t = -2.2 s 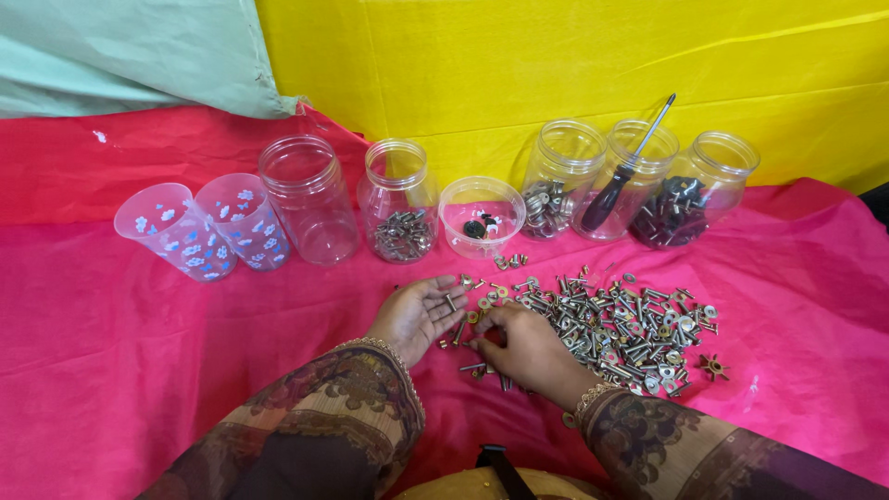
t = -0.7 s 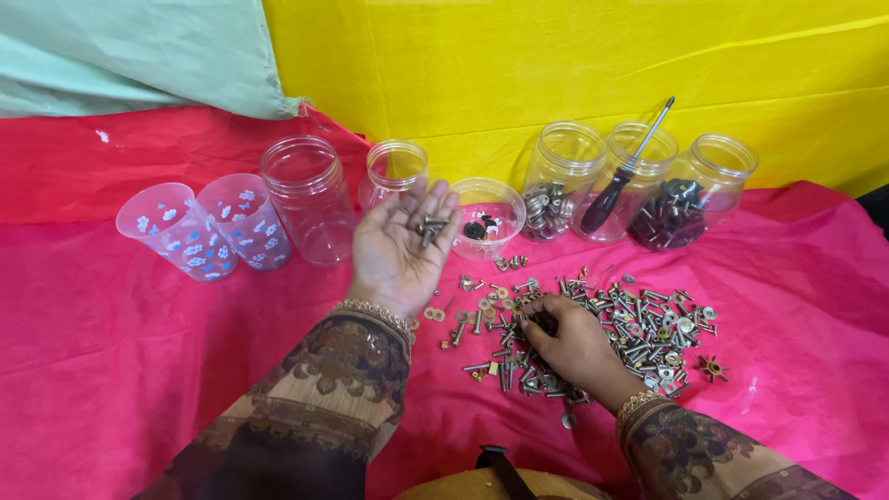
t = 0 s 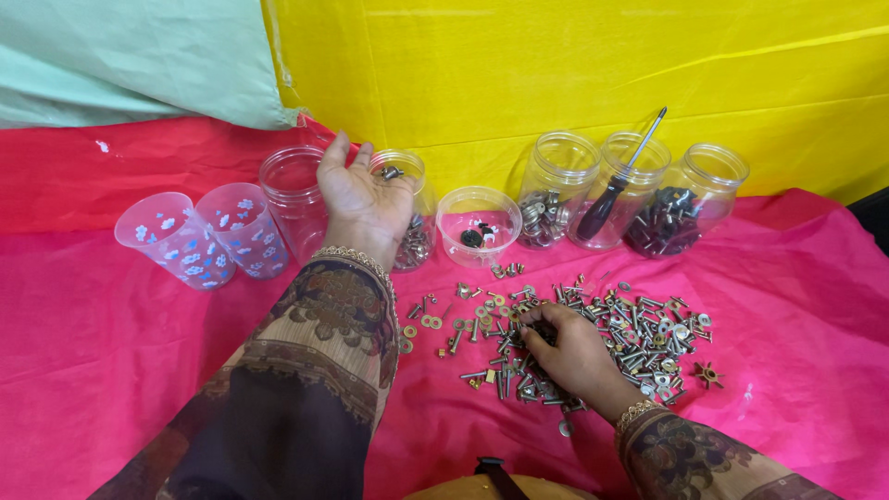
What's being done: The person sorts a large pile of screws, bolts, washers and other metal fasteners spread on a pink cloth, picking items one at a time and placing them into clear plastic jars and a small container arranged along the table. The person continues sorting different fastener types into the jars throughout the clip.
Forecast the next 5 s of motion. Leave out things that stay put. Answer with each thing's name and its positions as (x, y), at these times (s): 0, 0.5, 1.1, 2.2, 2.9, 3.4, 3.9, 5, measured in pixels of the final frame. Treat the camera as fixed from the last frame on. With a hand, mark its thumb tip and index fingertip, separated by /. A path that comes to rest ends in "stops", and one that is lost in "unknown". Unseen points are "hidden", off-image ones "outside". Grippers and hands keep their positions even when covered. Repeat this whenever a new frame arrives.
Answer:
few silver screws: hidden hidden hidden hidden hidden (471, 312) (422, 247) hidden
left hand: (336, 134)/(375, 134) (334, 123)/(372, 133) (342, 120)/(370, 131) (460, 341)/(455, 335) (472, 332)/(458, 328) (466, 291)/(479, 300) (414, 234)/(421, 225) (488, 362)/(470, 346)
right hand: (526, 333)/(527, 321) (526, 330)/(528, 320) (525, 330)/(527, 320) (495, 361)/(482, 347) (503, 340)/(502, 330) (494, 335)/(485, 318) (519, 336)/(527, 310) (497, 380)/(495, 351)

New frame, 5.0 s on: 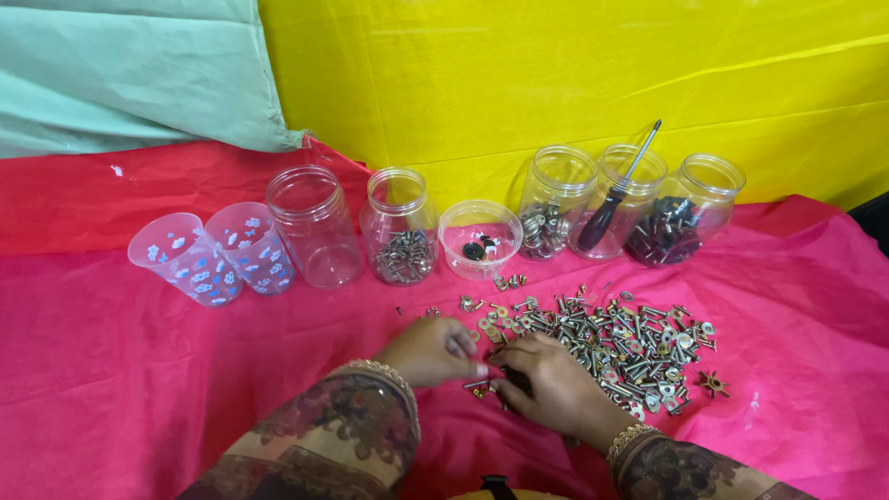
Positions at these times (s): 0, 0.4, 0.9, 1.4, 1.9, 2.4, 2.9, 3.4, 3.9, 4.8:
handful of silver screws: hidden hidden hidden hidden hidden hidden hidden (526, 324) (476, 329) (394, 192)
left hand: (487, 371)/(470, 356) (478, 390)/(471, 375) (481, 353)/(475, 347) (480, 363)/(479, 349) (484, 374)/(481, 365) (479, 359)/(480, 351) (493, 359)/(488, 344) (483, 316)/(489, 311) (461, 303)/(478, 302) (355, 166)/(380, 162)
right hand: (497, 390)/(495, 361) (510, 398)/(506, 362) (519, 343)/(524, 335) (535, 325)/(528, 327) (520, 380)/(529, 370) (515, 359)/(518, 338) (512, 359)/(523, 342) (531, 302)/(519, 302) (519, 305)/(498, 281) (540, 342)/(543, 325)

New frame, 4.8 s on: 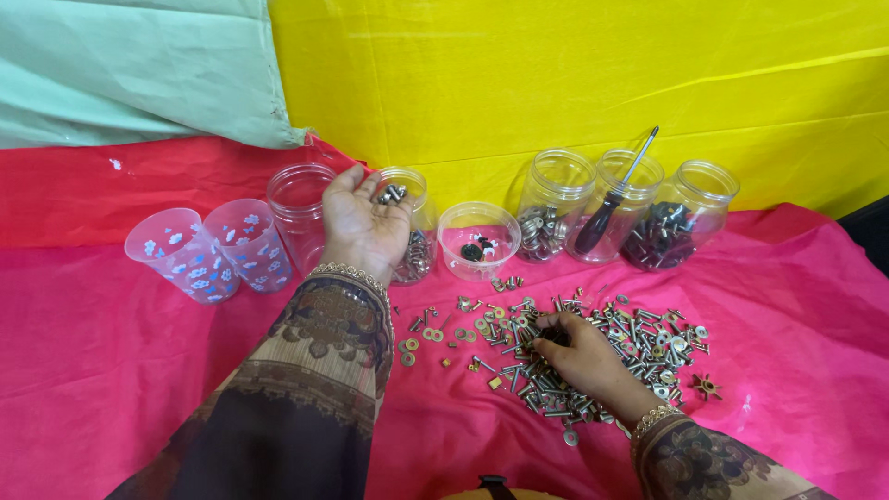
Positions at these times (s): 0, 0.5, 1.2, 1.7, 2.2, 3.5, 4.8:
left hand: (355, 168)/(380, 164) (346, 143)/(380, 152) (485, 289)/(491, 280) (497, 349)/(497, 339) (488, 345)/(491, 340) (483, 317)/(493, 309) (471, 300)/(483, 295)
right hand: (538, 344)/(541, 327) (538, 343)/(540, 326) (537, 355)/(537, 333) (546, 350)/(544, 332) (524, 349)/(522, 333) (524, 310)/(522, 289) (510, 310)/(519, 285)

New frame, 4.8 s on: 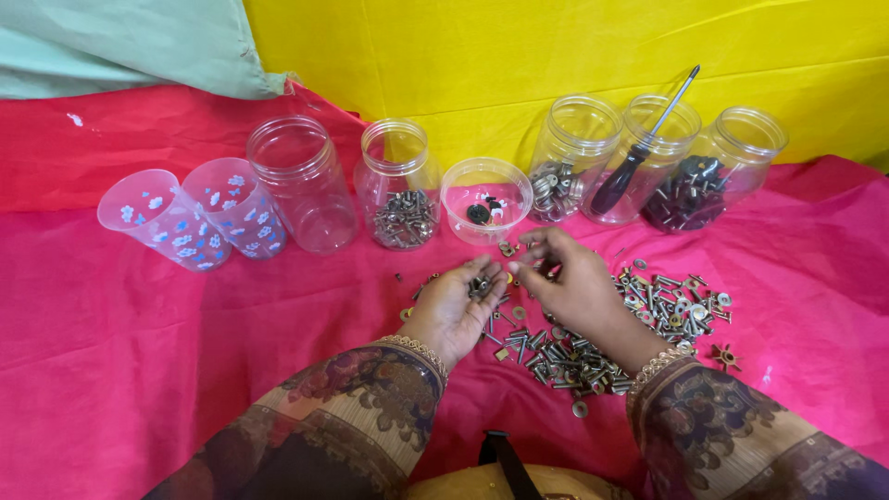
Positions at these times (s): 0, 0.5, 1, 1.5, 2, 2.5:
bunch of short metal screws: (479, 287) (392, 145) hidden hidden hidden hidden
left hand: (474, 261)/(486, 256) (381, 112)/(388, 112) (358, 109)/(389, 112) (521, 315)/(513, 275) (516, 336)/(498, 285) (509, 333)/(490, 286)
right hand: (515, 272)/(526, 245) (556, 298)/(560, 285) (559, 297)/(563, 286) (553, 315)/(559, 287) (552, 290)/(548, 275) (547, 293)/(552, 280)

